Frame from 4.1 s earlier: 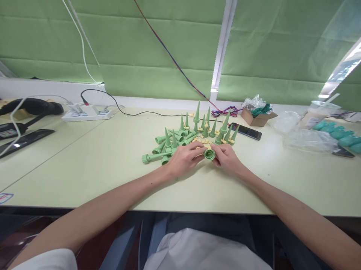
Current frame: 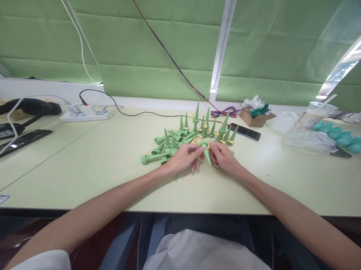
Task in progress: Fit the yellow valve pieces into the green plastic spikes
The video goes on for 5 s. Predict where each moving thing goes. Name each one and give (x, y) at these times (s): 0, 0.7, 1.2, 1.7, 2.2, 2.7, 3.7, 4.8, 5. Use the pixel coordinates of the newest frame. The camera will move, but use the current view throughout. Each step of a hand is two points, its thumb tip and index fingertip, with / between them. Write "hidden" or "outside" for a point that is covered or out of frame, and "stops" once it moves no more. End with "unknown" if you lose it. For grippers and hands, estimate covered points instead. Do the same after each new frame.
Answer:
green plastic spike: (206, 152) (206, 153) (206, 151) (208, 151) (209, 152) (208, 148) (205, 150) (202, 145) (201, 146)
left hand: (209, 148)/(203, 159) (209, 155)/(199, 159) (208, 156)/(198, 158) (205, 155)/(203, 156) (204, 154)/(207, 154) (204, 148)/(202, 147) (209, 153)/(202, 159) (204, 146)/(202, 155) (204, 146)/(202, 155)

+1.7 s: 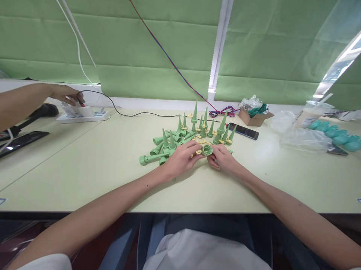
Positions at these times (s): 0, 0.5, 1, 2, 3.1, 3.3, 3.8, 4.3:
green plastic spike: (206, 151) (208, 152) (207, 148) (204, 150) (201, 145) (200, 146) stops
left hand: (204, 155)/(202, 156) (202, 154)/(205, 154) (203, 148)/(201, 147) (207, 153)/(201, 159) (202, 146)/(201, 155) (202, 146)/(201, 155) (202, 144)/(199, 156) (201, 145)/(198, 157)
right hand: (206, 146)/(217, 159) (206, 145)/(216, 161) (211, 139)/(216, 154) (207, 144)/(212, 157) (205, 142)/(211, 157) (204, 144)/(209, 158) (202, 149)/(210, 161) (201, 152)/(212, 161)

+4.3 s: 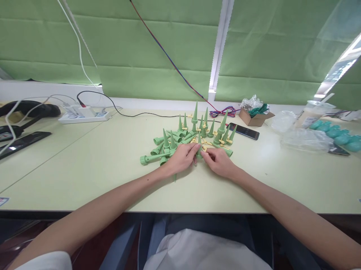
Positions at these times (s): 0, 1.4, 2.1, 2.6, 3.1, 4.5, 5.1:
green plastic spike: (199, 148) (202, 148) (203, 149) (203, 148) (203, 148) (195, 158) (195, 158)
yellow valve piece: (202, 149) (201, 156) (202, 158) (202, 158) (204, 155) hidden hidden
left hand: (202, 145)/(198, 157) (204, 147)/(198, 162) (206, 147)/(201, 160) (207, 147)/(203, 161) (207, 146)/(201, 157) (196, 150)/(192, 159) (193, 142)/(196, 141)
right hand: (202, 152)/(213, 161) (200, 157)/(205, 165) (200, 157)/(208, 164) (199, 158)/(209, 165) (200, 155)/(212, 161) (207, 144)/(214, 152) (204, 152)/(199, 151)

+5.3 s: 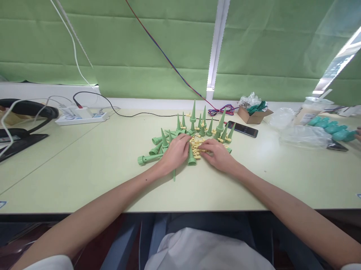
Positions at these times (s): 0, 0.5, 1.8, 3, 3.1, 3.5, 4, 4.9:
left hand: (188, 142)/(194, 140) (188, 145)/(194, 146) (201, 147)/(201, 147) (198, 145)/(200, 149) (198, 145)/(200, 149) (198, 145)/(200, 148) (197, 145)/(200, 148) (196, 148)/(196, 152)
right hand: (202, 152)/(197, 151) (200, 154)/(197, 155) (205, 142)/(200, 142) (204, 143)/(203, 144) (204, 143)/(202, 144) (203, 144)/(204, 146) (204, 142)/(205, 147) (205, 142)/(207, 147)

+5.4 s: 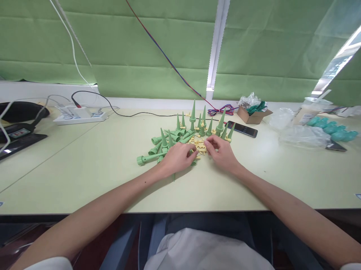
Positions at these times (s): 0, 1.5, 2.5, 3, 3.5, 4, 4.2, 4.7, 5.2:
yellow valve piece: (205, 142) (202, 142) (200, 143) (199, 144) (198, 145) stops
left hand: (197, 152)/(196, 157) (192, 143)/(194, 142) (193, 142)/(194, 142) (193, 142)/(195, 142) (194, 143)/(196, 142) (195, 142)/(198, 143) (196, 142)/(199, 144) (196, 143)/(197, 148) (196, 144)/(196, 149)
right hand: (205, 142)/(207, 147) (204, 144)/(204, 145) (202, 146)/(202, 147) (202, 147)/(201, 147) (201, 148)/(200, 148) stops

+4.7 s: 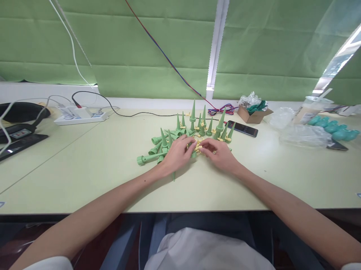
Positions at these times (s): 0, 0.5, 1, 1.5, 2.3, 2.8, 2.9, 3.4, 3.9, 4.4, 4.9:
right hand: (200, 148)/(200, 149) (200, 149)/(198, 149) (199, 150)/(198, 151) (199, 148)/(201, 154) (200, 146)/(204, 155) (200, 149)/(200, 152) (200, 149)/(201, 153) (199, 147)/(208, 158) (199, 151)/(199, 152) (199, 148)/(208, 158) (198, 153)/(199, 152)

